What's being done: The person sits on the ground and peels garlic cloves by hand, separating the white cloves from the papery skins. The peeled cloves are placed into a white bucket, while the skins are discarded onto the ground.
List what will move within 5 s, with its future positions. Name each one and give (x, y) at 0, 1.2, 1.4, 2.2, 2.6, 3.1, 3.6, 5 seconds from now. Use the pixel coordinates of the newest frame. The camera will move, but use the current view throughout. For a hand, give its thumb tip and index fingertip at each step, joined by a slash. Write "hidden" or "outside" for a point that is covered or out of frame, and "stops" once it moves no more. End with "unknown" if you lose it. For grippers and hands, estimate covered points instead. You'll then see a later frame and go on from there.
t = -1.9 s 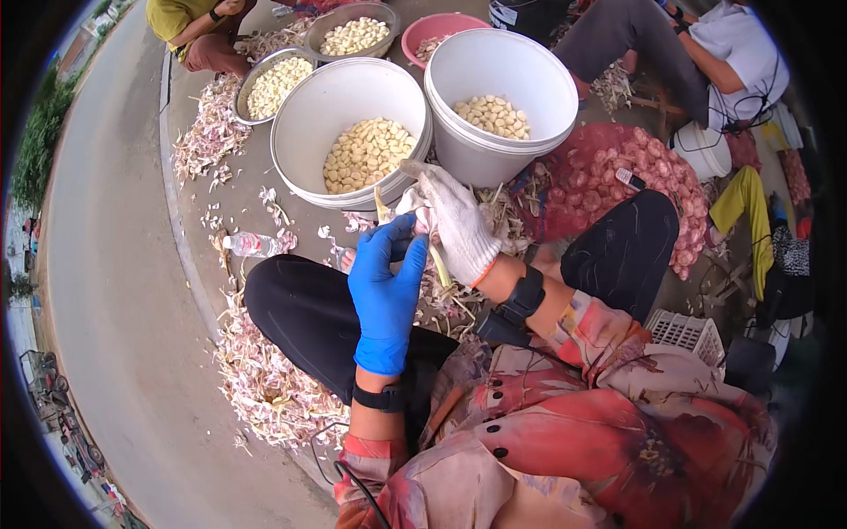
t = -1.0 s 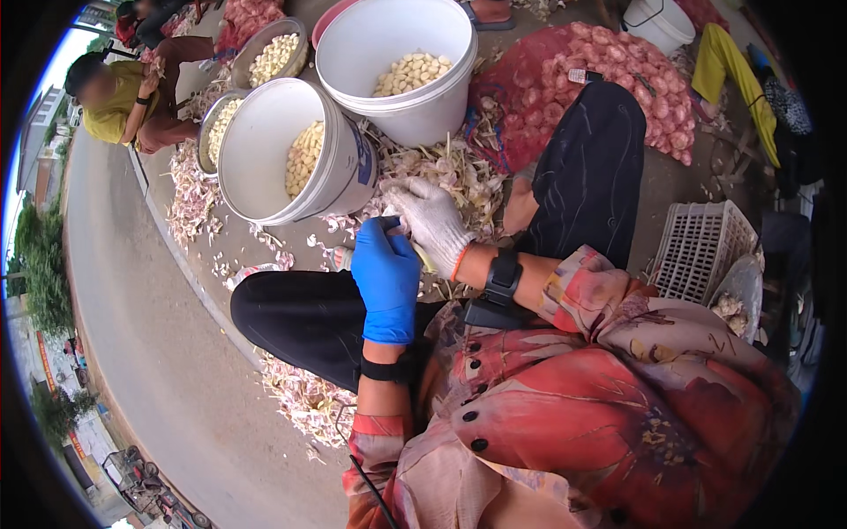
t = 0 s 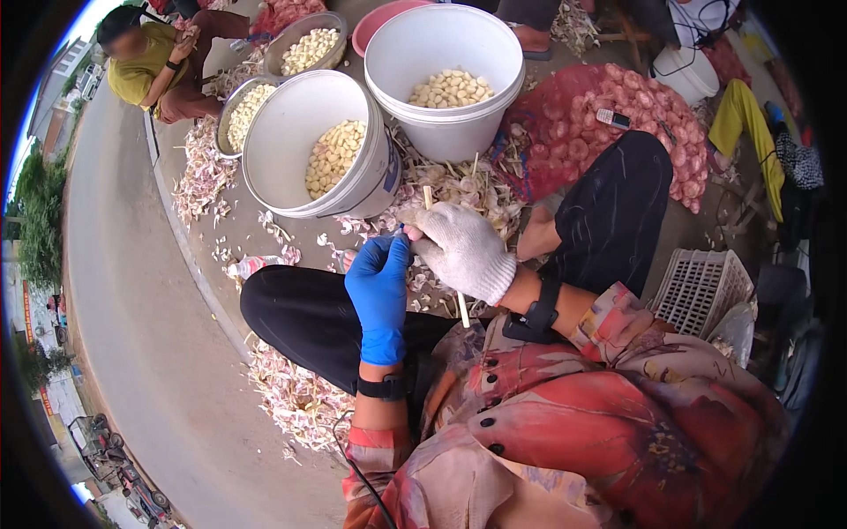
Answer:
garlic bulb with long stalk: (434, 246) (424, 259) (428, 252) (434, 255) (429, 257) (428, 264) (359, 208) (440, 246)
garlic clove: (412, 233) (399, 248) (396, 236) (406, 234) (408, 230) (403, 237) (328, 159) hidden
left hand: (401, 240)/(405, 238) (386, 242)/(394, 242) (382, 245)/(390, 245) (386, 245)/(390, 244) (404, 246)/(397, 234) (403, 252)/(403, 250) (322, 247)/(329, 235) (403, 239)/(402, 230)
right hand: (414, 241)/(414, 226) (412, 234)/(395, 233) (406, 234)/(391, 223) (416, 242)/(399, 228) (410, 235)/(400, 225) (406, 232)/(388, 230) (354, 189)/(332, 169) (414, 240)/(407, 224)

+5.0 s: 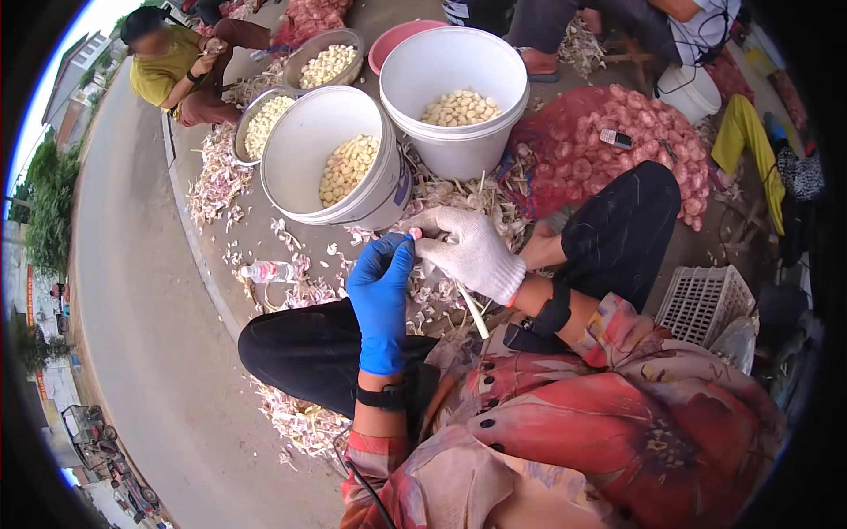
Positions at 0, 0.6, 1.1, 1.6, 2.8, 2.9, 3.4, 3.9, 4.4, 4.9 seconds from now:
garlic bulb with long stalk: (443, 254) (438, 256) (439, 263) (435, 256) (426, 267) (427, 266) (435, 252) (436, 268) stops
garlic clove: hidden hidden hidden hidden (397, 248) (399, 248) (408, 252) (414, 249) stops
left hand: (409, 247)/(409, 239) (401, 256)/(400, 257) (408, 250)/(407, 253) (405, 248)/(403, 239) (395, 256)/(395, 254) (396, 256)/(396, 254) (402, 259)/(407, 261) (407, 254)/(412, 260) (406, 259)/(411, 265) (411, 261)/(410, 257)
right hand: (419, 248)/(413, 233) (420, 245)/(418, 239) (425, 242)/(413, 232) (418, 237)/(412, 229) (403, 248)/(400, 239) (404, 249)/(402, 238) (425, 261)/(413, 247) (418, 257)/(416, 249) (423, 262)/(420, 251) (421, 250)/(412, 242)

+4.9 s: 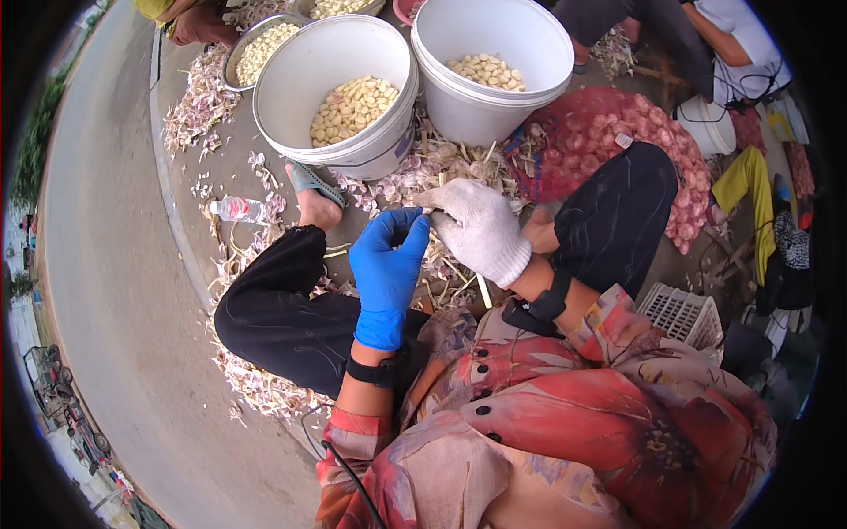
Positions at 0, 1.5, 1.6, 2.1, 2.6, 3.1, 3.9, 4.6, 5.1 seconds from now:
garlic bulb with long stalk: (451, 234) (533, 190) (527, 184) (434, 186) (423, 208) (395, 162) (423, 210) (435, 158) (488, 157)
small blue-handled knife: hidden hidden hidden (343, 92) (383, 170) (365, 178) (337, 191) (375, 137) (466, 154)
garlic clove: (427, 212) hidden hidden (345, 110) (400, 171) (356, 139) (385, 177) hidden hidden
left hand: (419, 222)/(417, 218) (435, 284)/(442, 283) (428, 268)/(442, 265) (333, 100)/(349, 95) (379, 175)/(379, 183) (331, 215)/(324, 202) (321, 193)/(336, 193) (378, 158)/(371, 136) (475, 191)/(469, 161)
right hand: (436, 213)/(428, 201) (537, 154)/(525, 147) (535, 149)/(521, 142) (431, 138)/(423, 132) (399, 180)/(399, 165) (357, 137)/(365, 128) (385, 187)/(394, 176) (452, 143)/(434, 134) (490, 155)/(478, 153)

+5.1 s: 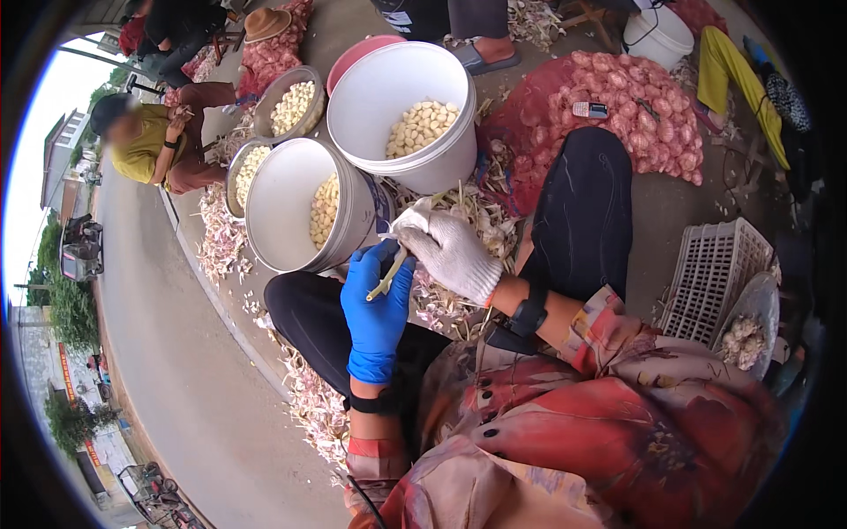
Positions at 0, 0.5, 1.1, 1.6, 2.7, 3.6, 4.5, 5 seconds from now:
garlic bulb with long stalk: (408, 230) (394, 257) (422, 258) (412, 269) (418, 259) (417, 259) (351, 258) (386, 261)
small blue-handled knife: (388, 238) (369, 252) (368, 273) hidden hidden hidden (325, 267) (355, 261)
left hand: (408, 263)/(393, 242) (366, 262)/(373, 256) (371, 282)/(372, 273) (389, 280)/(391, 270) (397, 277)/(390, 267) (386, 283)/(390, 279) (337, 289)/(339, 278) (363, 274)/(359, 258)
right hand: (406, 229)/(400, 230) (396, 251)/(387, 257) (421, 267)/(415, 249) (403, 280)/(408, 266) (410, 271)/(409, 259) (402, 274)/(398, 265) (336, 268)/(333, 253) (368, 267)/(359, 246)

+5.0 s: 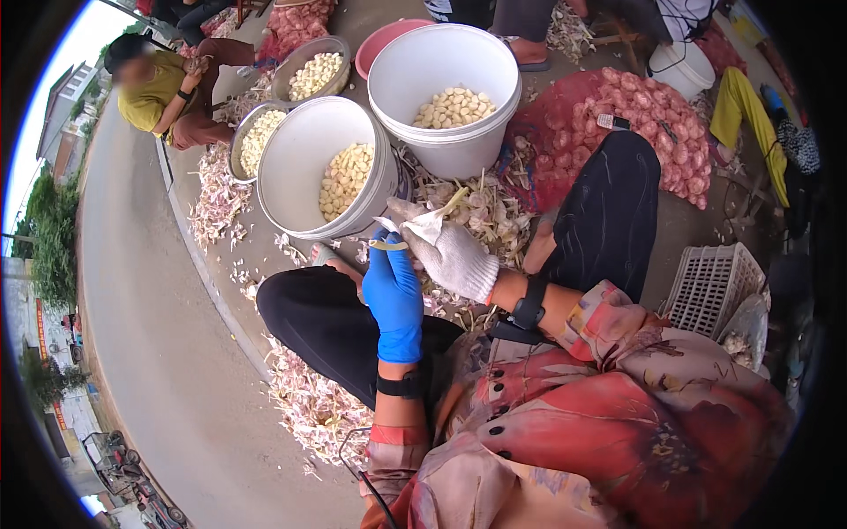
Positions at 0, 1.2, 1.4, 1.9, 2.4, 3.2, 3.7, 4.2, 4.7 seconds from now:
garlic bulb with long stalk: (421, 230) (378, 263) (387, 272) hidden hidden hidden hidden hidden hidden
small blue-handled knife: (386, 226) hidden hidden hidden (397, 257) (399, 252) (405, 252) (391, 255) (352, 249)
left hand: (396, 240)/(389, 225) (384, 271)/(371, 245) (403, 283)/(384, 247) (399, 255)/(401, 250) (393, 263)/(398, 267) (397, 257)/(399, 255) (407, 256)/(409, 254) (394, 262)/(400, 257) (333, 271)/(357, 250)
right hand: (404, 233)/(393, 211) (404, 262)/(397, 250) (395, 261)/(385, 270) (420, 249)/(405, 230) (417, 246)/(409, 237) (420, 253)/(401, 224) (426, 245)/(419, 235) (410, 255)/(397, 245) (374, 260)/(374, 243)

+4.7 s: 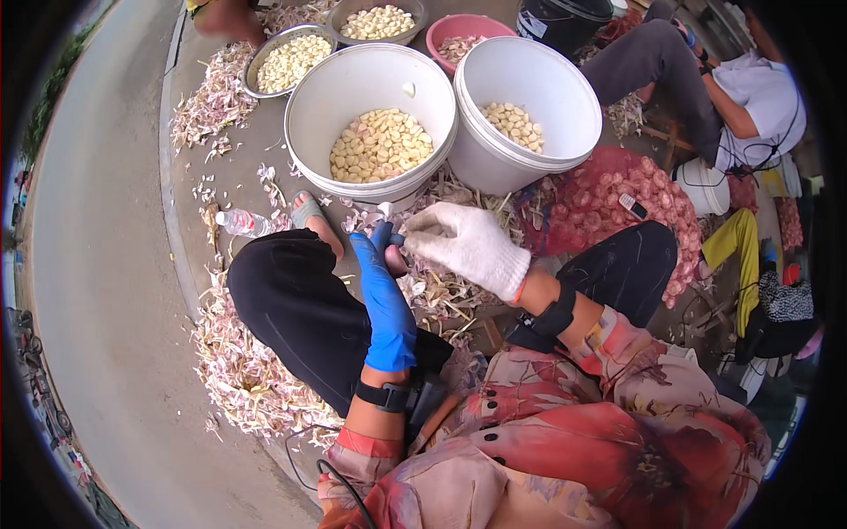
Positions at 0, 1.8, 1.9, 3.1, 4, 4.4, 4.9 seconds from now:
small blue-handled knife: (384, 218) hidden hidden hidden hidden (434, 223) (451, 247)
garlic clove: hidden (458, 260) (465, 262) (465, 260) (481, 256) (576, 119) hidden
garlic clove: hidden hidden hidden hidden hidden (427, 260) (466, 249)
left hand: (357, 234)/(382, 221) (455, 260)/(448, 252) (455, 261)/(449, 255) (446, 257)/(454, 259) (470, 271)/(472, 265) (400, 235)/(433, 222) (452, 257)/(451, 249)
right hand: (414, 242)/(411, 222) (475, 272)/(469, 248) (475, 272)/(470, 248) (475, 261)/(458, 246) (498, 254)/(474, 246) (547, 173)/(522, 181) (472, 256)/(472, 240)

